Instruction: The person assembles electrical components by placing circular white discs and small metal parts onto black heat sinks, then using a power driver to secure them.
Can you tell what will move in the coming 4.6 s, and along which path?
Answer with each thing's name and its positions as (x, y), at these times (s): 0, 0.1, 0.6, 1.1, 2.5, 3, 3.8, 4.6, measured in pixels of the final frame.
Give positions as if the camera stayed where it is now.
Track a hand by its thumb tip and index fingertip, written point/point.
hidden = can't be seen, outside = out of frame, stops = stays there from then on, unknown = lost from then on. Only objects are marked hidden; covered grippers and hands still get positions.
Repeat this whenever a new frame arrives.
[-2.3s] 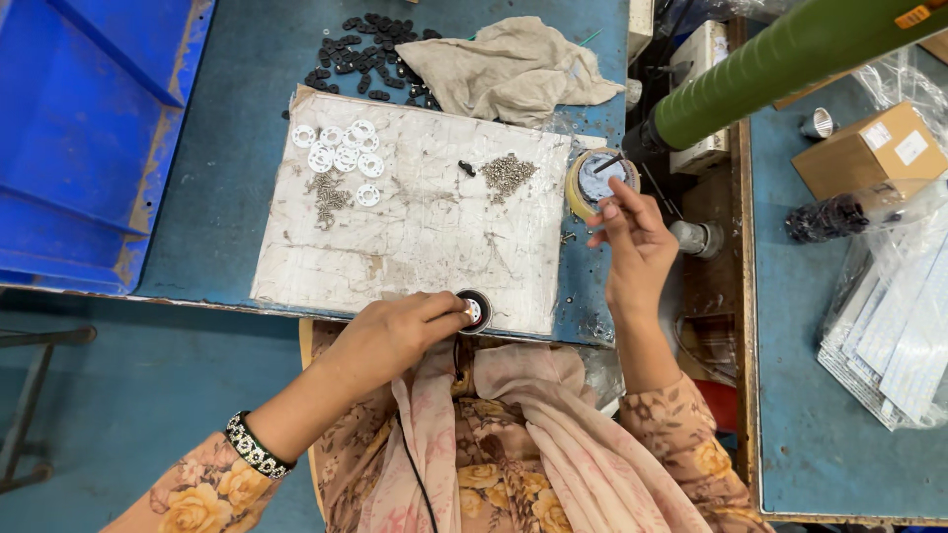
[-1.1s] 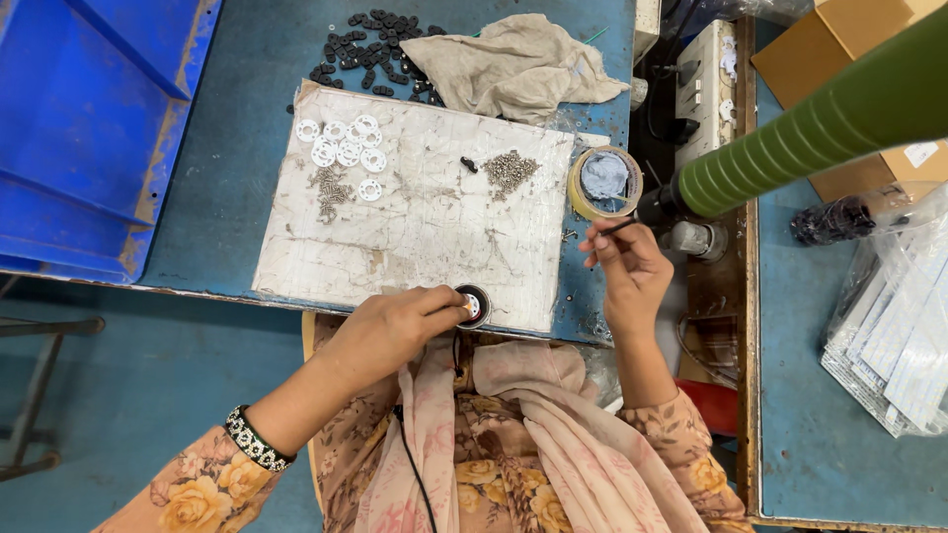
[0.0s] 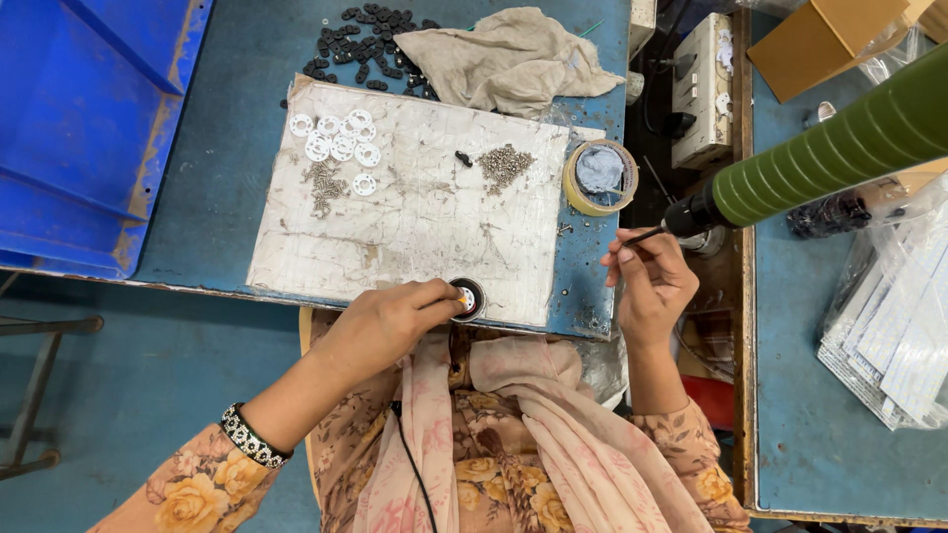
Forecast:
green power screwdriver: (822, 158) (822, 157) (809, 141) (791, 118) (723, 264) (705, 276) (715, 243) (753, 266)
left hand: (430, 316)/(464, 302) (426, 317)/(464, 301) (431, 320)/(465, 303) (431, 320)/(462, 305) (447, 317)/(466, 307) (447, 319)/(471, 308) (447, 317)/(468, 305) (464, 331)/(457, 279)
right hand: (625, 248)/(622, 236) (622, 248)/(619, 235) (607, 240)/(614, 230) (599, 230)/(601, 209) (827, 308)/(719, 201) (794, 293)/(661, 206) (838, 265)/(656, 196) (858, 324)/(732, 245)

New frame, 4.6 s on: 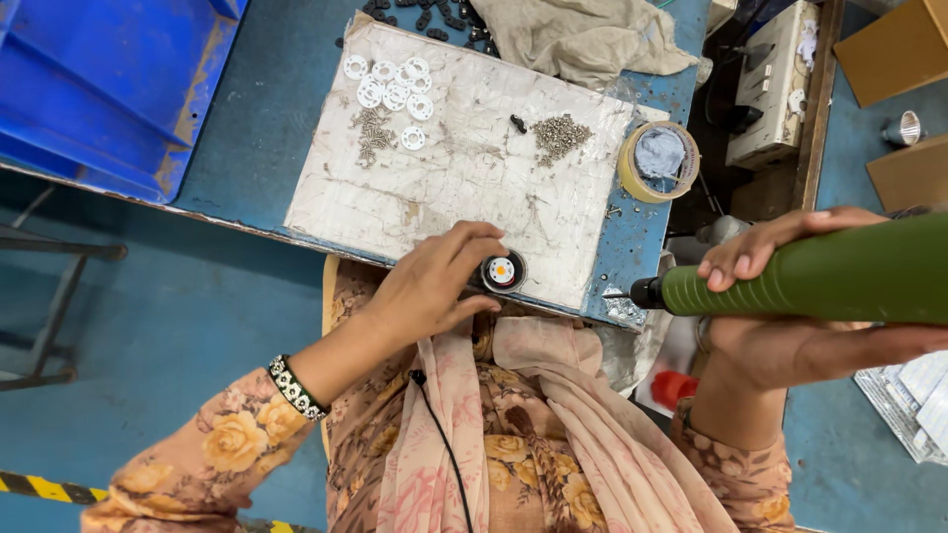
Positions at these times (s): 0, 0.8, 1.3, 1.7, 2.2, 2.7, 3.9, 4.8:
green power screwdriver: (807, 277) (847, 73) stops
left hand: (495, 306)/(496, 251) (489, 294)/(498, 275) (482, 290)/(485, 279) (489, 300)/(488, 249) (486, 298)/(489, 254) (512, 188)/(507, 175) (486, 262)/(501, 257) (489, 258)/(490, 255)
right hand: (944, 353)/(805, 251) (519, 327)/(627, 280) (500, 310)/(516, 263) (503, 308)/(514, 264) (508, 310)/(512, 265) (497, 303)/(513, 263) stops

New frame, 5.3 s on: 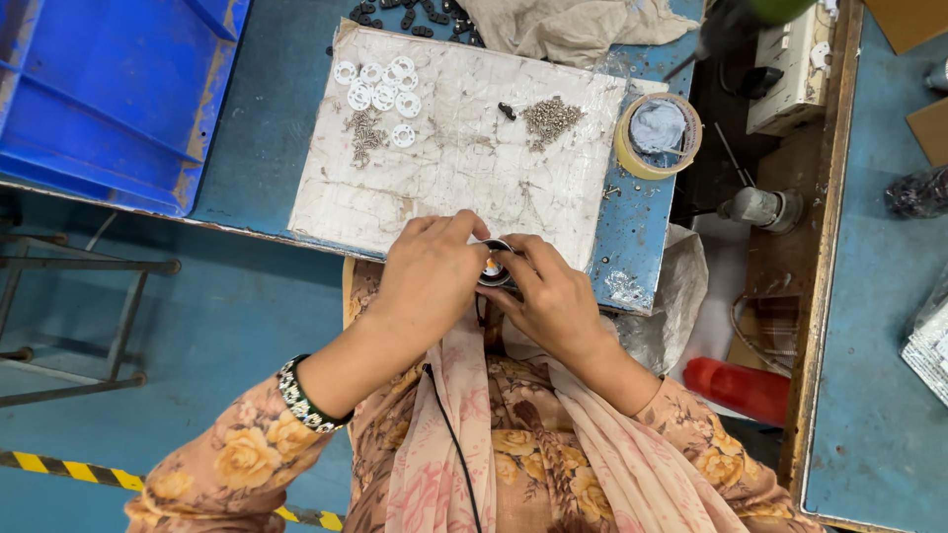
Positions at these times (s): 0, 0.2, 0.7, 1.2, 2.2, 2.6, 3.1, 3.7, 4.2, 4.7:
green power screwdriver: (763, 12) (763, 12) outside outside (574, 212) (545, 211) (545, 214) (557, 214) (556, 218) (560, 206)
left hand: (470, 274)/(477, 262) (471, 271)/(478, 253) (484, 297)/(479, 269) (496, 303)/(484, 273) stops
right hand: (488, 292)/(501, 253) (487, 291)/(500, 252) (494, 298)/(500, 259) outside (868, 267)/(616, 227) (810, 293)/(582, 227) (797, 291)/(573, 228) (791, 298)/(575, 234) (813, 306)/(579, 233) (768, 288)/(565, 231)

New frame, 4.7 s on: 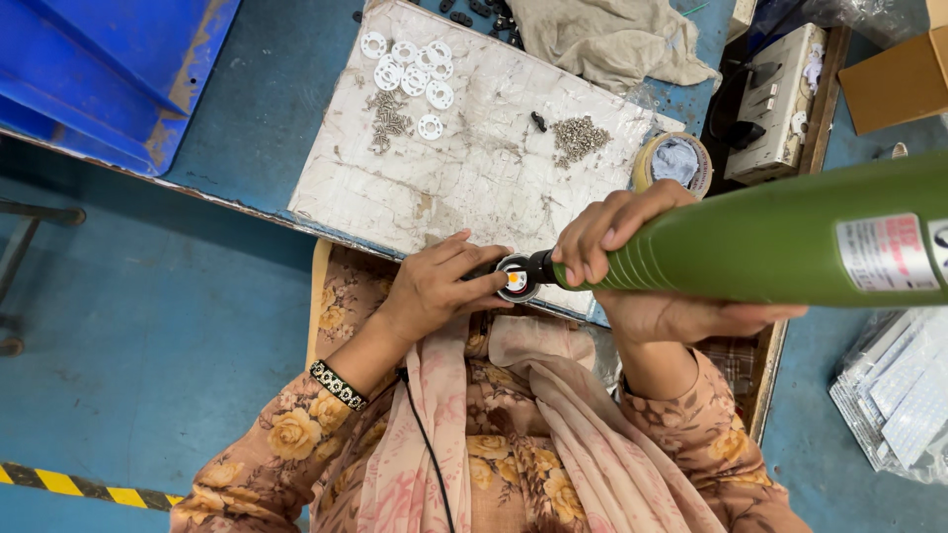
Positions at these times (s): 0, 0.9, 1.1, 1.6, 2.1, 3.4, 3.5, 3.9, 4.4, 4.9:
black cylindrical heat sink with white disc: (514, 278) (518, 279) (516, 275) (512, 279) (521, 291) (525, 282) (527, 284) (523, 279) (485, 249) (461, 225)
green power screwdriver: (755, 241) (744, 229) (756, 230) (774, 239) (728, 312) (638, 267) (648, 271) (694, 286) outside outside
left hand: (505, 303)/(507, 271) (507, 301)/(508, 276) (505, 300)/(509, 269) (514, 305)/(512, 249) (527, 305)/(515, 262) (536, 302)/(515, 255) (534, 301)/(517, 255) (527, 305)/(516, 251) (509, 282)/(480, 223) (488, 247)/(457, 204)
right hand: (819, 329)/(619, 250) (730, 306)/(564, 258) (746, 301)/(573, 250) (841, 288)/(626, 253) (894, 395)/(665, 285) (780, 349)/(628, 276) (789, 357)/(633, 275) (852, 344)/(661, 271) (836, 328)/(938, 263) outside

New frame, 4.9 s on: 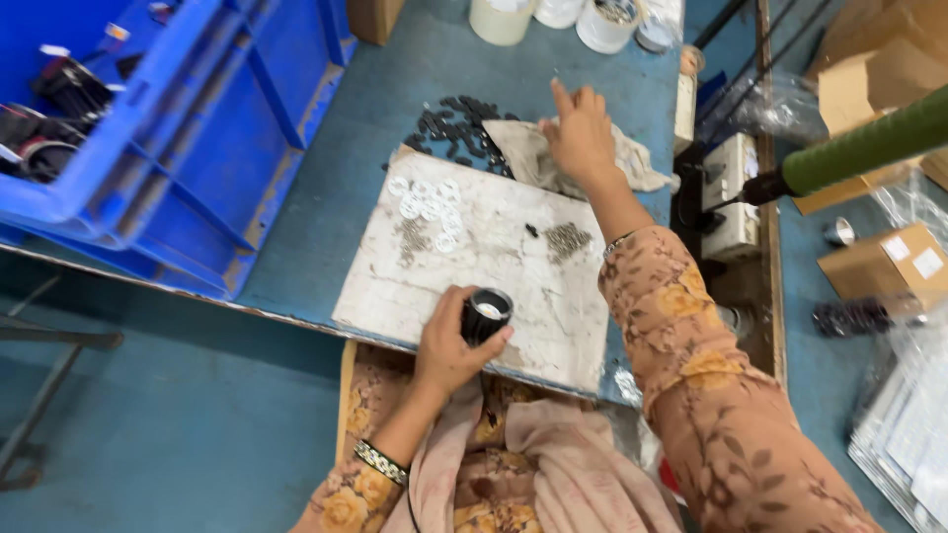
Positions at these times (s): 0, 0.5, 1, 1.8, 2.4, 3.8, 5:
black cylindrical heat sink with white disc: (486, 315) (490, 321) (490, 321) (493, 328) (500, 332) (502, 343) (510, 353)
beige cloth rag: (570, 157) (554, 129) (560, 94) (540, 302) (549, 321) (576, 337) (544, 414)
left hand: (510, 332)/(481, 298) (513, 337)/(484, 297) (506, 344)/(479, 293) (502, 345)/(489, 299) (511, 349)/(492, 306) (515, 354)/(498, 312) (522, 362)/(507, 322)
right hand: (547, 123)/(555, 87) (564, 97)/(569, 105) (565, 101)/(571, 111) (508, 358)/(503, 333) (554, 334)/(541, 320) (543, 362)/(515, 338) (539, 383)/(513, 368)

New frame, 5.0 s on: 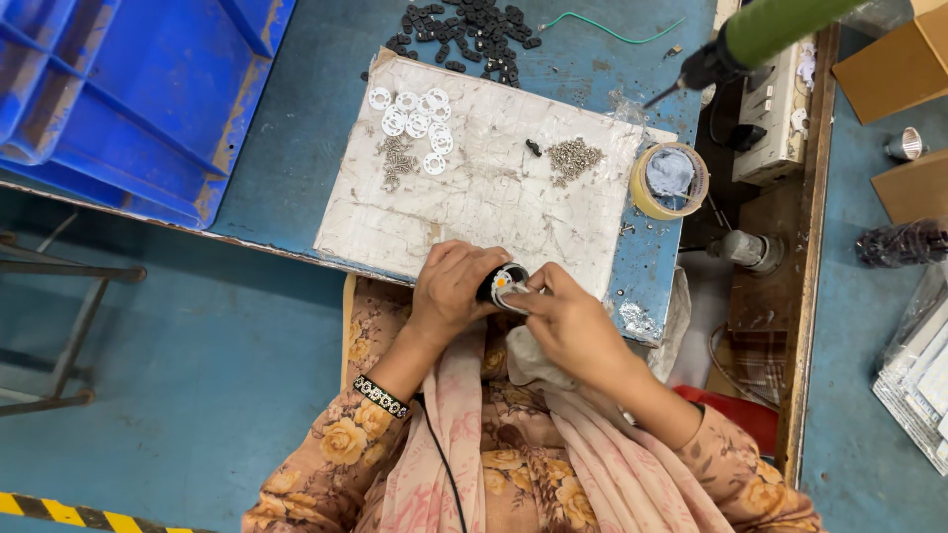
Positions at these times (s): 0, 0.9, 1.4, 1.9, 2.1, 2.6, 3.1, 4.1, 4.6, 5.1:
black cylindrical heat sink with white disc: (505, 286) (503, 281) (504, 282) (498, 285) (506, 308) (448, 327) (392, 284) (500, 269) (499, 260) (508, 262)
beige cloth rag: (541, 348) (555, 323) (543, 300) (550, 304) (555, 308) (521, 152) outside stops
left hand: (519, 295)/(501, 252) (524, 296)/(500, 249) (525, 296)/(506, 250) (525, 312)/(494, 251) (527, 341)/(511, 274) (478, 342)/(447, 288) (428, 299)/(386, 252) (495, 321)/(490, 272) (498, 249)/(494, 238) (512, 259)/(504, 240)
right hand: (537, 316)/(510, 301) (584, 294)/(576, 274) (552, 280)/(549, 264) (556, 334)/(552, 283) (573, 328)/(554, 297) (580, 65)/(577, 92) outside (508, 290)/(509, 213) (488, 284)/(502, 217) (491, 284)/(512, 238)

